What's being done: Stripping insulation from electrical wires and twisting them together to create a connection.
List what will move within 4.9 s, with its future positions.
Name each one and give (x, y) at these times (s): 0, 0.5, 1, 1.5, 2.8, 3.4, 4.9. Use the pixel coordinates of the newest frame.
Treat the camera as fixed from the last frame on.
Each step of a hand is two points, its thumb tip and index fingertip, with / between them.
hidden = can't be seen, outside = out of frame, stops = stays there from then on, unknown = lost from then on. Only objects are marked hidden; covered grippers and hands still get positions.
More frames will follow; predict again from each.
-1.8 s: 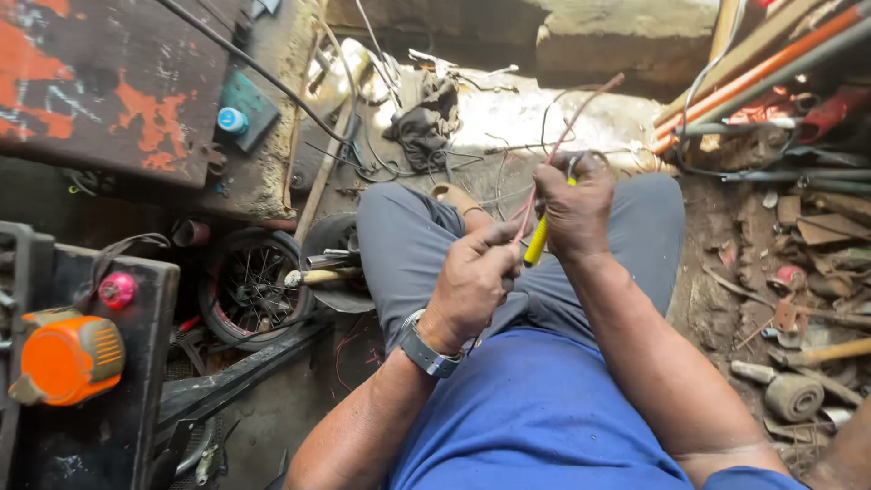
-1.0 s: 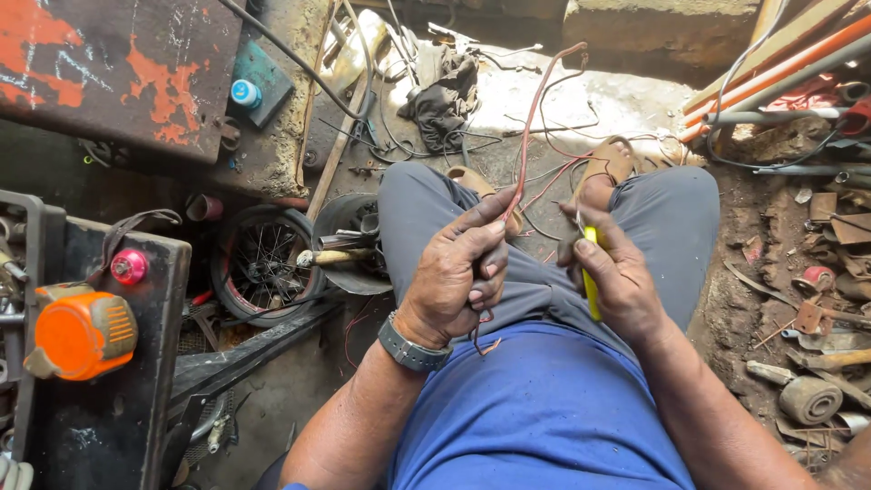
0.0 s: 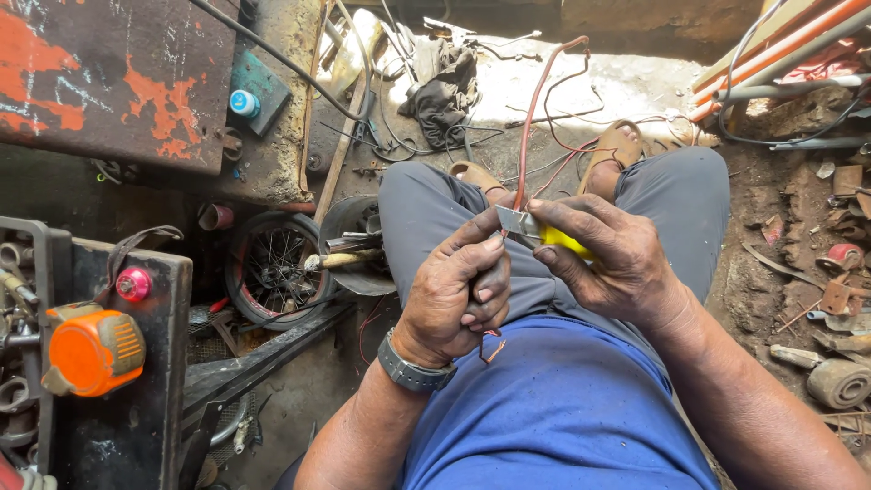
yellow utility knife: (550, 235) (552, 232) (550, 226) (545, 220) (541, 231) (535, 231) (661, 114)
red insulated copper wire: (519, 197) (521, 197) (515, 195) (507, 192) (502, 200) (504, 201) (499, 228)
left hand: (499, 242)/(513, 191) (499, 246)/(515, 191) (493, 251)/(507, 200) (487, 249)/(499, 198) (484, 237)/(499, 188) (485, 240)/(501, 190) (480, 276)/(502, 220)
right hand: (536, 246)/(529, 206) (538, 242)/(529, 202) (538, 236)/(526, 198) (531, 232)/(520, 196) (520, 233)/(517, 209) (521, 234)/(516, 211) (656, 113)/(654, 107)

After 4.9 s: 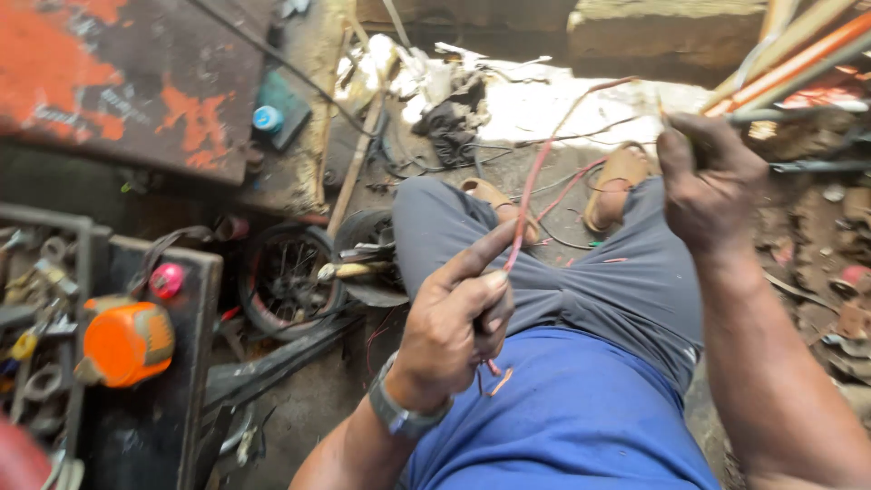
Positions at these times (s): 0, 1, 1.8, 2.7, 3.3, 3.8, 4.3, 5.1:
yellow utility knife: (676, 129) (574, 232) (571, 258) (574, 258) (582, 256) (579, 251) (658, 205) (583, 244)
red insulated copper wire: (520, 231) (541, 210) (539, 224) (539, 228) (545, 228) (542, 226) (533, 234) (543, 222)
left hand: (501, 276)/(523, 224) (523, 253)/(541, 197) (518, 261)/(538, 204) (521, 263)/(541, 204) (528, 266)/(547, 204) (526, 265)/(545, 204) (513, 277)/(533, 215) (524, 264)/(545, 205)
right hand: (671, 128)/(670, 123) (554, 235)/(556, 204) (551, 260)/(552, 228) (552, 267)/(552, 230) (560, 261)/(557, 228) (558, 255)/(556, 224) (623, 202)/(629, 182) (556, 250)/(556, 218)

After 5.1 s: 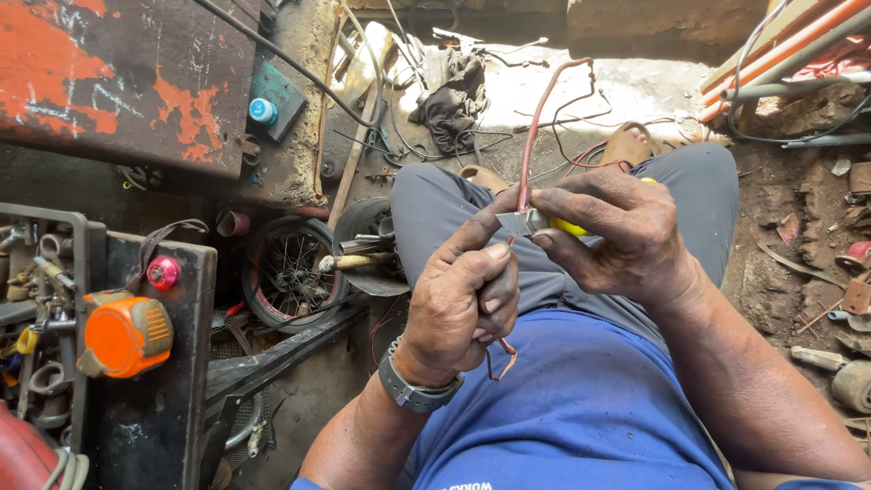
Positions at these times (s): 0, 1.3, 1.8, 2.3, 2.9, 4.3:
yellow utility knife: (563, 225) (615, 276) (574, 253) (649, 140) (631, 208) (664, 198)
red insulated copper wire: (523, 204) (581, 232) (526, 148) (504, 204) (485, 237) (515, 249)
left hand: (505, 248)/(524, 188) (515, 172)/(513, 124) (523, 160)/(543, 132) (483, 233)/(508, 212) (443, 241)/(464, 232) (483, 265)/(502, 253)
right hand: (537, 233)/(535, 200) (589, 280)/(592, 292) (536, 246)/(529, 231) (620, 111)/(626, 92) (602, 223)/(593, 210) (625, 198)/(640, 211)

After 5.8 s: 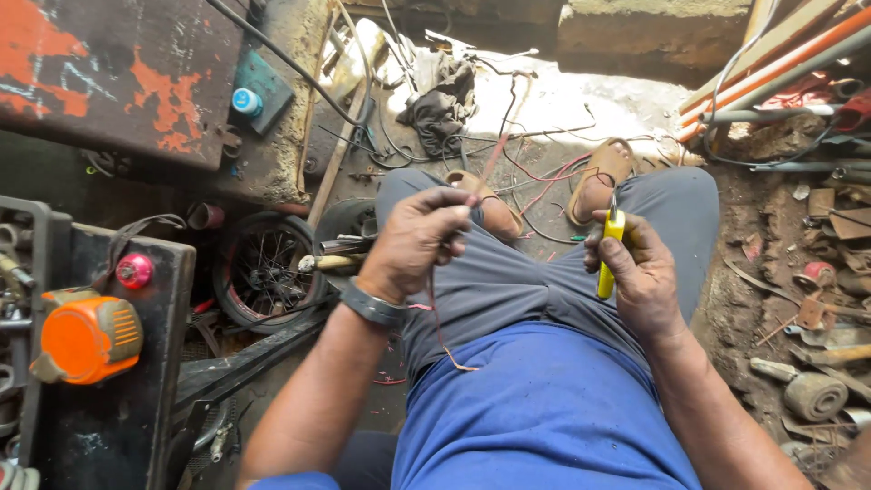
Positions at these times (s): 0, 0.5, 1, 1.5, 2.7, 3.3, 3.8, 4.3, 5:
yellow utility knife: (611, 245) (573, 250) (586, 249) (596, 252) (644, 264) (596, 275) (589, 287) (584, 286) (592, 274)
red insulated copper wire: (472, 199) (541, 209) (555, 212) (563, 220) (477, 161) (564, 203) (577, 217) (580, 219) (573, 218)
left hand: (466, 211)/(472, 196) (522, 233)/(537, 199) (535, 242)/(552, 205) (543, 249)/(558, 216) (454, 170)/(478, 159) (542, 267)/(552, 231) (552, 286)/(564, 247) (555, 288)/(567, 249) (548, 293)/(560, 250)
right hand: (604, 240)/(599, 212) (549, 269)/(565, 217) (568, 264)/(571, 216) (575, 269)/(578, 218) (626, 276)/(636, 232) (579, 276)/(578, 249) (575, 288)/(573, 267) (582, 284)/(576, 266) (580, 271)/(580, 254)

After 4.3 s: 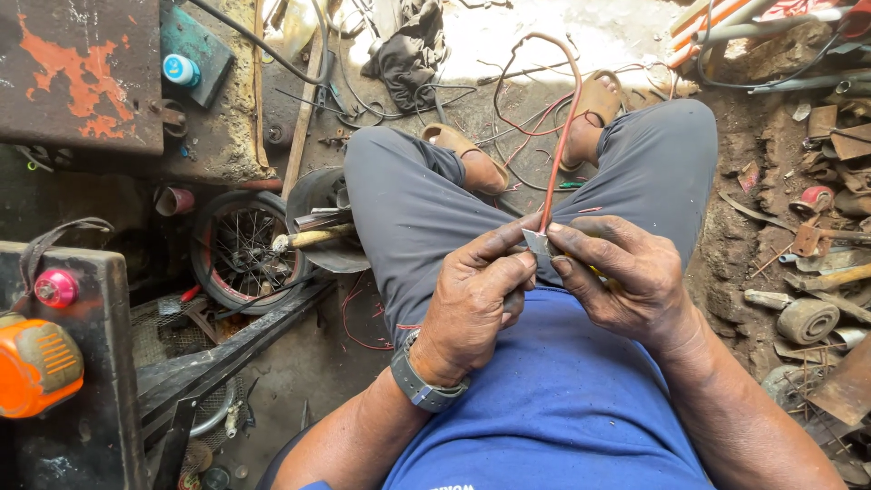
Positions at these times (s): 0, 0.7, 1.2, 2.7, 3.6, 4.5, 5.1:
yellow utility knife: (561, 255) (569, 240) (632, 206) (580, 238) (732, 68) (569, 255) (562, 243)
red insulated copper wire: (554, 177) (545, 177) (554, 207) (570, 195) (579, 232) (539, 197) (529, 193)
left hand: (530, 258)/(541, 212) (522, 265)/(534, 215) (531, 282)/(553, 235) (538, 277)/(558, 213) (530, 327)/(555, 263) (509, 272)/(535, 210) (502, 265)/(524, 205)
right hand: (558, 253)/(550, 233) (556, 237)/(555, 219) (608, 200)/(612, 175) (577, 247)/(577, 222) (724, 66)/(722, 56) (548, 262)/(546, 227) (541, 246)/(537, 214)

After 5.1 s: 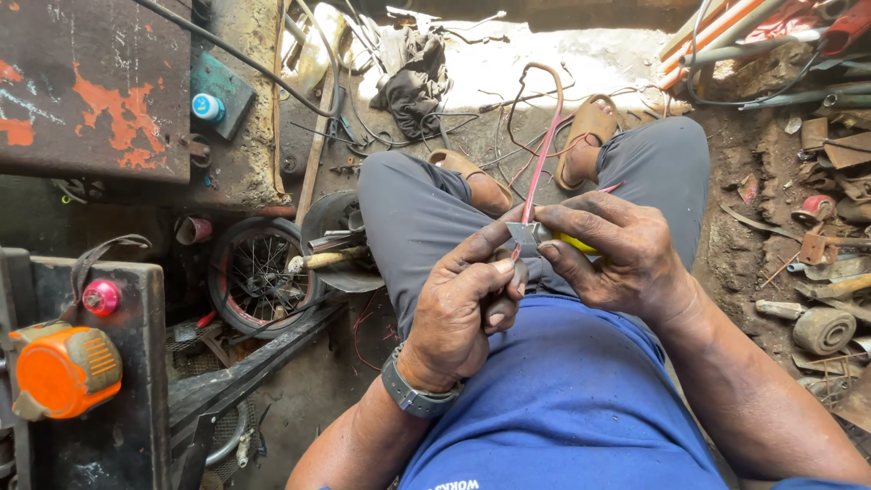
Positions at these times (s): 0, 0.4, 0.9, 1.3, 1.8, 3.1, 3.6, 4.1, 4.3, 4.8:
yellow utility knife: (563, 241) (619, 218) (597, 224) (542, 291) (525, 332) (558, 308) (551, 269) (644, 179) (663, 146) (651, 125)
red insulated copper wire: (531, 197) (534, 219) (534, 220) (521, 218) (534, 262) (542, 240) (520, 199) (536, 230) (513, 227) (537, 199)
left hand: (509, 264)/(527, 209) (514, 286)/(534, 227) (515, 280)/(534, 220) (504, 248)/(518, 195) (502, 265)/(525, 216) (528, 209)/(551, 153) (541, 151)/(562, 111) (524, 262)/(567, 236) (510, 240)/(544, 221) (530, 205)/(558, 182)
right hand: (544, 244)/(539, 216) (590, 219)/(584, 193) (575, 226)/(566, 202) (499, 302)/(508, 287) (483, 346)/(488, 343) (546, 283)/(553, 302) (506, 270)/(520, 277) (597, 144)/(593, 152) (588, 170)/(597, 168) (577, 150)/(608, 118)

